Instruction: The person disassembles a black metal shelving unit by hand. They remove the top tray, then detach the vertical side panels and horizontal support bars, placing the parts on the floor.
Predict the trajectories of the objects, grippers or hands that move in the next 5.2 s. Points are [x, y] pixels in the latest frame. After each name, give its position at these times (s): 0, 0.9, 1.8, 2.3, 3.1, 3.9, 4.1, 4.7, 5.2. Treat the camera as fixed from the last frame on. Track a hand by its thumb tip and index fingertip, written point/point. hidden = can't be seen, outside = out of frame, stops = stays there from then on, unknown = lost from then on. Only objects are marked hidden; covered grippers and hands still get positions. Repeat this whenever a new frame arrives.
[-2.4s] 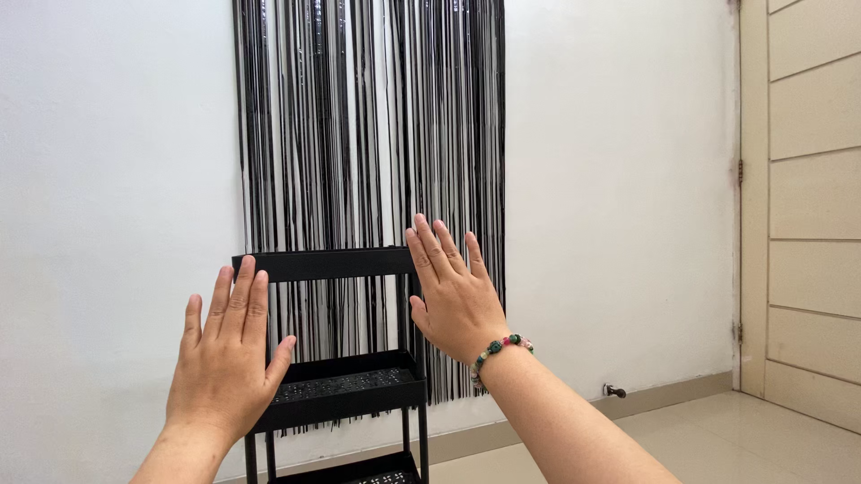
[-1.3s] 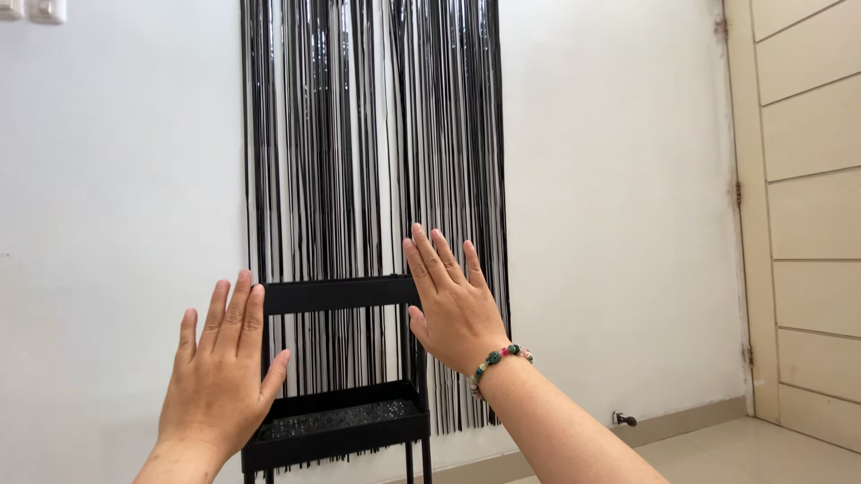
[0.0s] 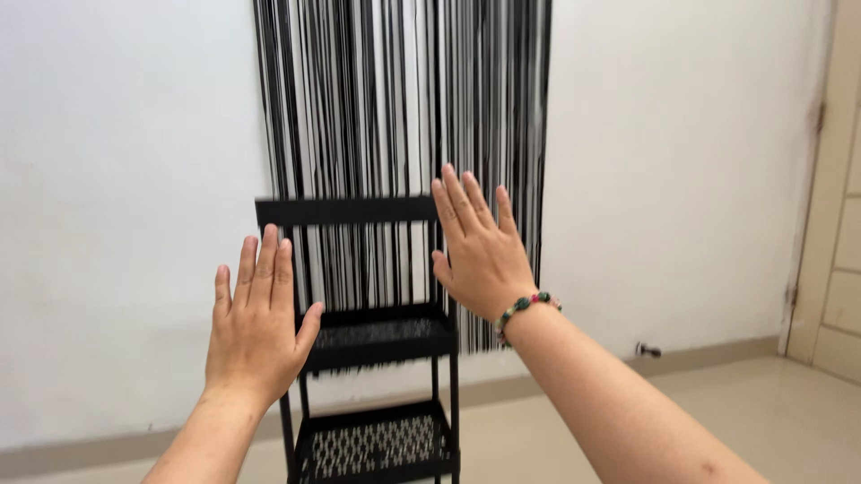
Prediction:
black shelving unit: [370, 343] [370, 343] [370, 343] [367, 305] [303, 383] outside outside outside outside
black perforated tray: [350, 210] [350, 210] [350, 210] [342, 212] [389, 310] outside outside outside outside
left hand: [319, 306]/[281, 242] [321, 416]/[295, 367] [304, 285]/[261, 244] [265, 247]/[272, 269] [314, 283]/[297, 309] outside outside stops
right hand: [440, 252]/[439, 183] [435, 379]/[426, 326] [434, 231]/[429, 181] [437, 225]/[435, 195] [444, 400]/[462, 381] outside outside outside/[454, 478] outside/[458, 473]

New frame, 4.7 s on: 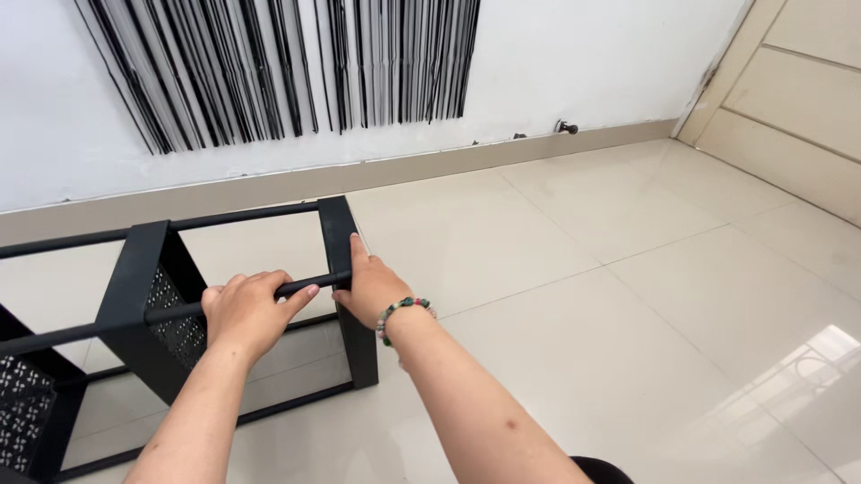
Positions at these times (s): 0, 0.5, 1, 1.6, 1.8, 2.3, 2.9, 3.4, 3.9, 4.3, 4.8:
black shelving unit: [155, 316] [137, 327] [152, 317] [154, 322] [153, 314] [153, 312] [153, 316] [151, 327] [144, 312] [163, 351] [163, 342]
black perforated tray: [348, 289] [350, 294] [350, 290] [349, 293] [351, 289] [353, 296] [354, 293] [356, 289] [350, 270] [351, 283] [344, 295]
left hand: [316, 288]/[291, 293] [315, 292]/[294, 294] [337, 283]/[326, 290] [345, 282]/[331, 285] [348, 282]/[333, 282] [342, 276]/[337, 275] [354, 289]/[336, 279] [163, 301]/[129, 279] [189, 340]/[116, 292] [211, 374]/[144, 379] [228, 356]/[198, 365]
right hand: [339, 298]/[361, 232] [337, 296]/[365, 227] [328, 303]/[373, 246] [332, 300]/[362, 264] [333, 293]/[364, 260] [345, 292]/[337, 236] [353, 300]/[338, 269] [346, 248]/[350, 240] [354, 296]/[362, 263] [362, 315]/[383, 295] [345, 348]/[357, 282]

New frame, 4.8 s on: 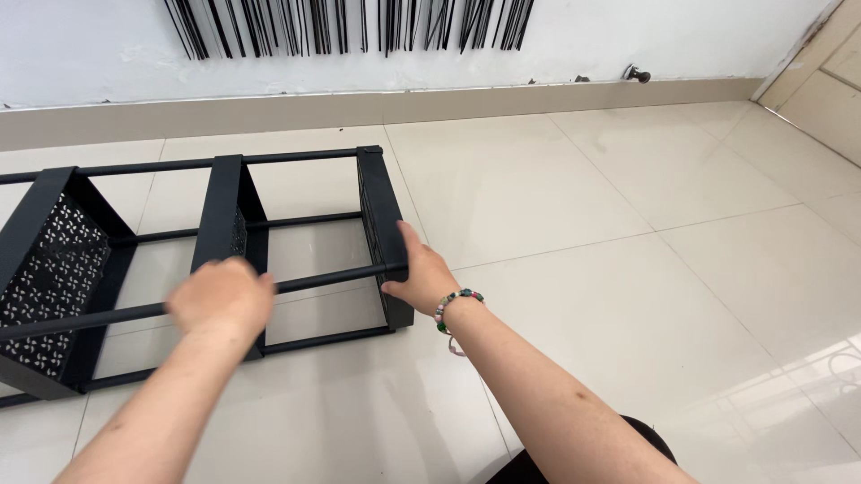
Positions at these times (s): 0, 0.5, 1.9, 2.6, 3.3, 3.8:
black shelving unit: [202, 262] [210, 262] [204, 263] [196, 246] [177, 246] [173, 254]
black perforated tray: [386, 235] [381, 238] [387, 243] [378, 226] [388, 226] [376, 220]
left hand: [268, 283]/[238, 289] [377, 277]/[369, 267] [399, 297]/[379, 283] [219, 275]/[194, 272] [247, 333]/[159, 293] [240, 337]/[175, 332]
right hand: [385, 290]/[401, 223] [375, 293]/[410, 225] [391, 300]/[416, 250] [377, 252]/[394, 229] [383, 311]/[396, 292] [369, 250]/[396, 166]

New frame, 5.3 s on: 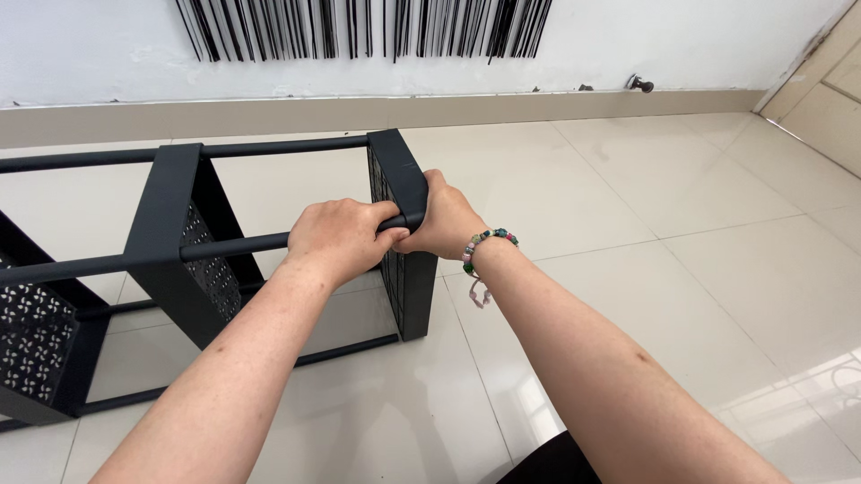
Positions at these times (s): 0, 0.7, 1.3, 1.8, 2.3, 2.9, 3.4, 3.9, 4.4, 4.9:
black shelving unit: [182, 262] [195, 259] [191, 261] [189, 263] [188, 268] [169, 251] [167, 270] [334, 225] stops
black perforated tray: [402, 235] [403, 234] [395, 235] [385, 238] [381, 238] [460, 237] [421, 226] [482, 254] [535, 259] [540, 251]
black support rod: hidden hidden hidden [313, 287] [292, 296] [238, 293] [246, 316] stops
left hand: [409, 236]/[391, 230] [207, 206]/[146, 201] [224, 274]/[145, 263] [244, 328]/[212, 340] [381, 289]/[366, 285] [347, 298]/[325, 292] [361, 304]/[339, 311] [393, 247]/[362, 259] [459, 274]/[447, 260] [473, 273]/[453, 246]
right hand: [398, 248]/[428, 181] [383, 196]/[399, 190] [381, 263]/[399, 257] [390, 303]/[413, 251] [375, 297]/[403, 255] [483, 286]/[501, 259] [451, 278]/[462, 261] [557, 291]/[545, 262] [605, 300]/[609, 288] [590, 297]/[612, 272]

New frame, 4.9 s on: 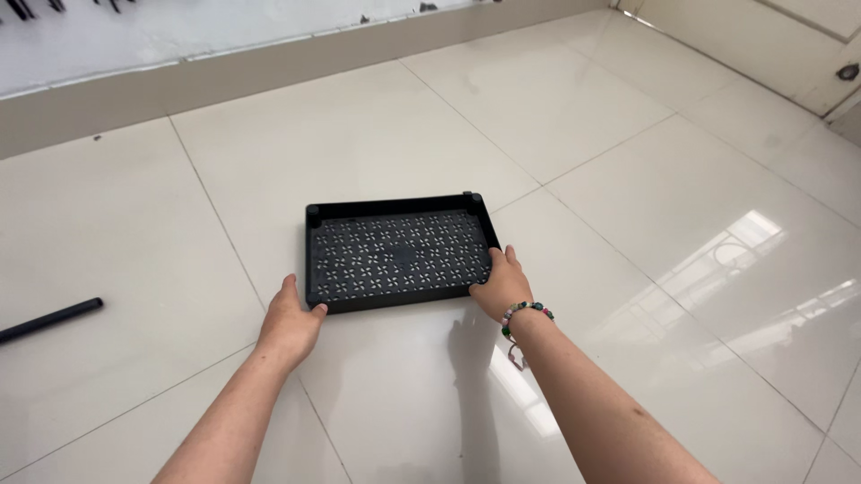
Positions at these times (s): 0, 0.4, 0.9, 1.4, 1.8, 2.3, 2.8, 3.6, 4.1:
black shelving unit: [40, 323] [40, 323] outside outside outside outside outside outside outside
black support rod: outside outside outside [200, 351] [228, 334] [234, 335] [216, 351] [220, 356] [246, 342]
left hand: [321, 306]/[287, 274] [54, 294]/[27, 248] outside [46, 403]/outside [54, 393]/outside [43, 393]/outside [27, 405]/outside stops
right hand: [476, 290]/[495, 248] [327, 290]/[328, 269] outside [191, 378]/[203, 351] [165, 414]/[169, 366] [171, 381]/[195, 368] [118, 427]/[133, 390] [139, 417]/[145, 394] [187, 385]/[211, 373]

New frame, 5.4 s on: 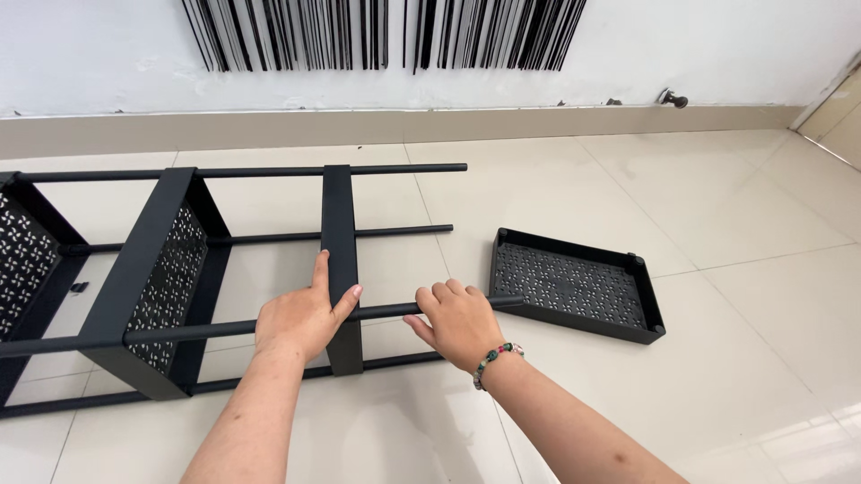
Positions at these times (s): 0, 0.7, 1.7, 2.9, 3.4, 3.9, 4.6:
right hand: [406, 320]/[429, 307] [393, 328]/[418, 312] [379, 330]/[426, 330] [388, 328]/[404, 319] [372, 327]/[415, 333] [390, 328]/[415, 324] [382, 335]/[416, 323]

